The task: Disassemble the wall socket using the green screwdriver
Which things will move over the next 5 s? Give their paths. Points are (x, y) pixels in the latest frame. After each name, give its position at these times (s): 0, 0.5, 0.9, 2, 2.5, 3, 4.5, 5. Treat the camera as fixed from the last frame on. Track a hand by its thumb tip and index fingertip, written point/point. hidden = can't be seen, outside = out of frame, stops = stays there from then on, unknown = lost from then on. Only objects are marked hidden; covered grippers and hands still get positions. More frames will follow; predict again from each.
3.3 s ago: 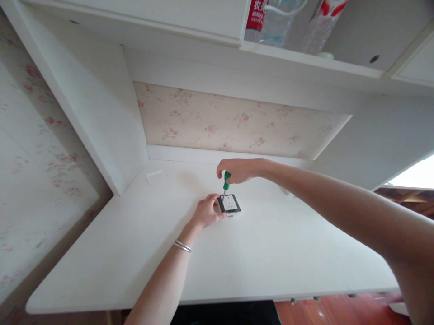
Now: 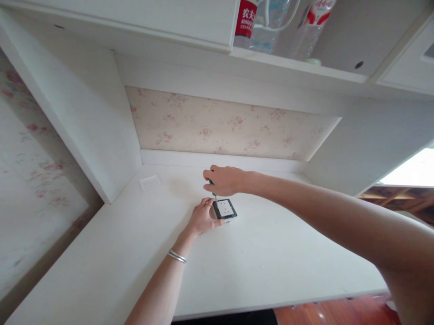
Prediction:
green screwdriver: (214, 192) (216, 193) (216, 193) (233, 169) (260, 197) (243, 208) (241, 205) (241, 205)
left hand: (224, 222)/(217, 200) (224, 222)/(217, 201) (224, 223)/(216, 202) (224, 220)/(214, 201) (222, 214)/(211, 195) (225, 216)/(214, 197) (223, 208)/(222, 201) (221, 206)/(220, 201)
right hand: (207, 186)/(207, 180) (208, 184)/(209, 180) (214, 189)/(208, 183) (238, 161)/(239, 160) (273, 195)/(274, 196) (250, 217)/(247, 210) (239, 205)/(233, 202) (239, 208)/(234, 200)

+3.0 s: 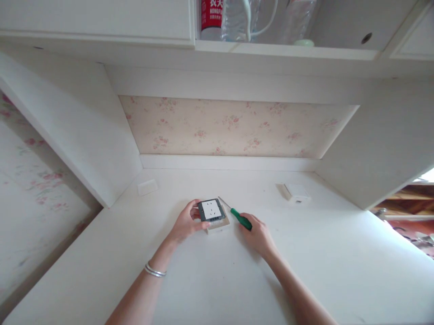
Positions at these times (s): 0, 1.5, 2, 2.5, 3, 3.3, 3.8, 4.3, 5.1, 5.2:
green screwdriver: (235, 214) (225, 212) stops
left hand: (210, 224)/(202, 202) (208, 216)/(210, 207) (206, 213)/(208, 207) (207, 214)/(207, 206) (208, 215)/(207, 207) (206, 214)/(206, 209) (206, 212)/(206, 208) (209, 216)/(210, 211) (210, 219)/(213, 215) (213, 224)/(217, 218)
right hand: (242, 225)/(239, 216) (226, 212)/(221, 208) (223, 216)/(222, 207) (223, 216)/(224, 208) (227, 215)/(228, 208) (227, 215)/(228, 209) (226, 216)/(228, 210) (228, 214)/(229, 208) (225, 218)/(228, 211) (225, 218)/(228, 211)

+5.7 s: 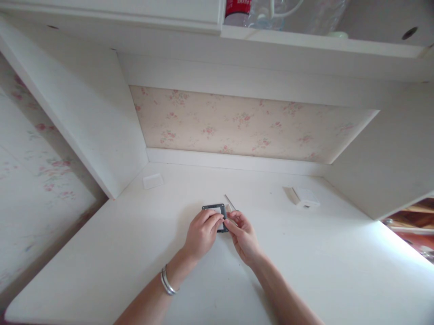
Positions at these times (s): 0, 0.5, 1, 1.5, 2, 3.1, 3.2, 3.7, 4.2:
white socket module with dark rim: (214, 217) (214, 217) (212, 216) (214, 212) (214, 213) (214, 211) (216, 210) (220, 209) (225, 207)
small metal screw: hidden hidden hidden hidden hidden (220, 215) (220, 215) (197, 202) (182, 194)
left hand: (222, 222)/(228, 216) (219, 221)/(223, 219) (217, 221)/(223, 218) (216, 219)/(221, 216) (216, 219)/(221, 215) (215, 219)/(222, 214) (216, 219)/(223, 214) (218, 217)/(222, 214) (180, 193)/(181, 195)
right hand: (228, 221)/(231, 216) (227, 221)/(230, 216) (225, 221)/(227, 213) (221, 225)/(220, 223) (222, 227)/(219, 214) (224, 224)/(219, 219) (223, 223)/(219, 219) (226, 222)/(221, 221) (233, 216)/(228, 211)

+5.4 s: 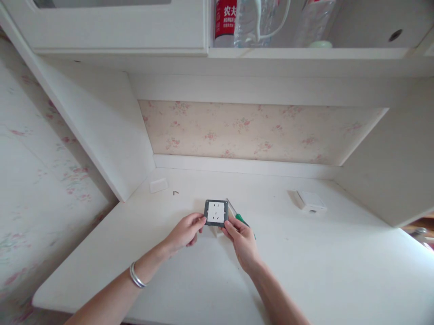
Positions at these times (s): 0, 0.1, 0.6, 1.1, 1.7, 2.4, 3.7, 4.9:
green screwdriver: (239, 217) (239, 217) (239, 217) (239, 217) (239, 217) (239, 217) (239, 217) (248, 208)
white socket module with dark rim: (216, 212) (215, 211) (178, 181) (177, 177) (173, 172) stops
cream socket back box: (220, 230) (220, 230) (223, 218) (224, 215) (218, 213) (192, 191) (186, 179) (186, 179)
left hand: (207, 218)/(206, 223) (207, 217)/(206, 224) (174, 181)/(174, 186) (174, 182)/(172, 181) (209, 215)/(208, 219) (190, 192)/(191, 193) (171, 191)/(173, 193) (169, 190)/(172, 187)
right hand: (227, 221)/(222, 214) (225, 222)/(220, 215) (225, 227)/(223, 228) (221, 228)/(219, 225) (220, 235)/(214, 227) (216, 241)/(209, 231) (214, 243)/(206, 238) (250, 214)/(245, 209)

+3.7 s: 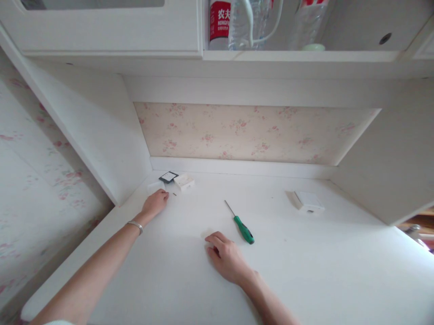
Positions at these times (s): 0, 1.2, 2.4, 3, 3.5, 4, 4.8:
green screwdriver: (237, 220) (246, 210) (315, 202) (249, 229) (246, 244) (248, 235) (244, 245)
white wall switch with box: (309, 201) (309, 201) (303, 201) (236, 224) (208, 229) stops
white switch cover frame: (310, 199) (310, 199) (304, 198) (236, 220) (207, 225) (209, 224) (205, 225)
left hand: (169, 195)/(170, 197) (166, 194)/(169, 191) (191, 221)/(193, 221) (207, 240)/(204, 216) (211, 242)/(202, 210) (207, 240)/(202, 212) (206, 234)/(200, 211)
right hand: (212, 248)/(204, 242) (248, 216)/(244, 211) (298, 204)/(309, 212) (236, 234)/(247, 234) (248, 249)/(246, 247) (251, 241)/(253, 249) (248, 250)/(241, 246)

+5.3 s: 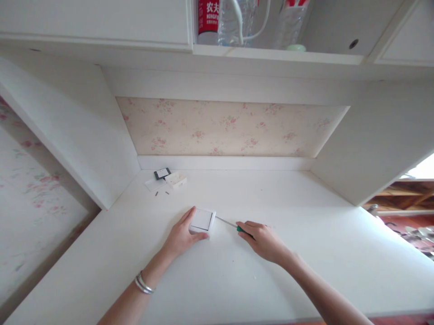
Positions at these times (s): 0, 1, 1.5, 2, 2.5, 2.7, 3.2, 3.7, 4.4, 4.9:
green screwdriver: (239, 227) (244, 223) (239, 225) (240, 224) (242, 213) (239, 207) (243, 214) (225, 204) (242, 212) (243, 214)
white switch cover frame: (202, 219) (182, 203) (187, 206) (196, 187) stops
left hand: (204, 234)/(195, 207) (180, 212)/(179, 210) (187, 213)/(186, 210) (195, 192)/(194, 191) (204, 234)/(202, 207) (205, 238)/(203, 211) (207, 233)/(204, 213) stops
right hand: (243, 232)/(235, 226) (243, 230)/(242, 219) (242, 233)/(240, 226) (242, 231)/(240, 225) (249, 225)/(250, 215) (252, 207)/(252, 204) (258, 202)/(259, 206) (222, 194)/(228, 195) (251, 200)/(250, 209) (253, 203)/(253, 211)

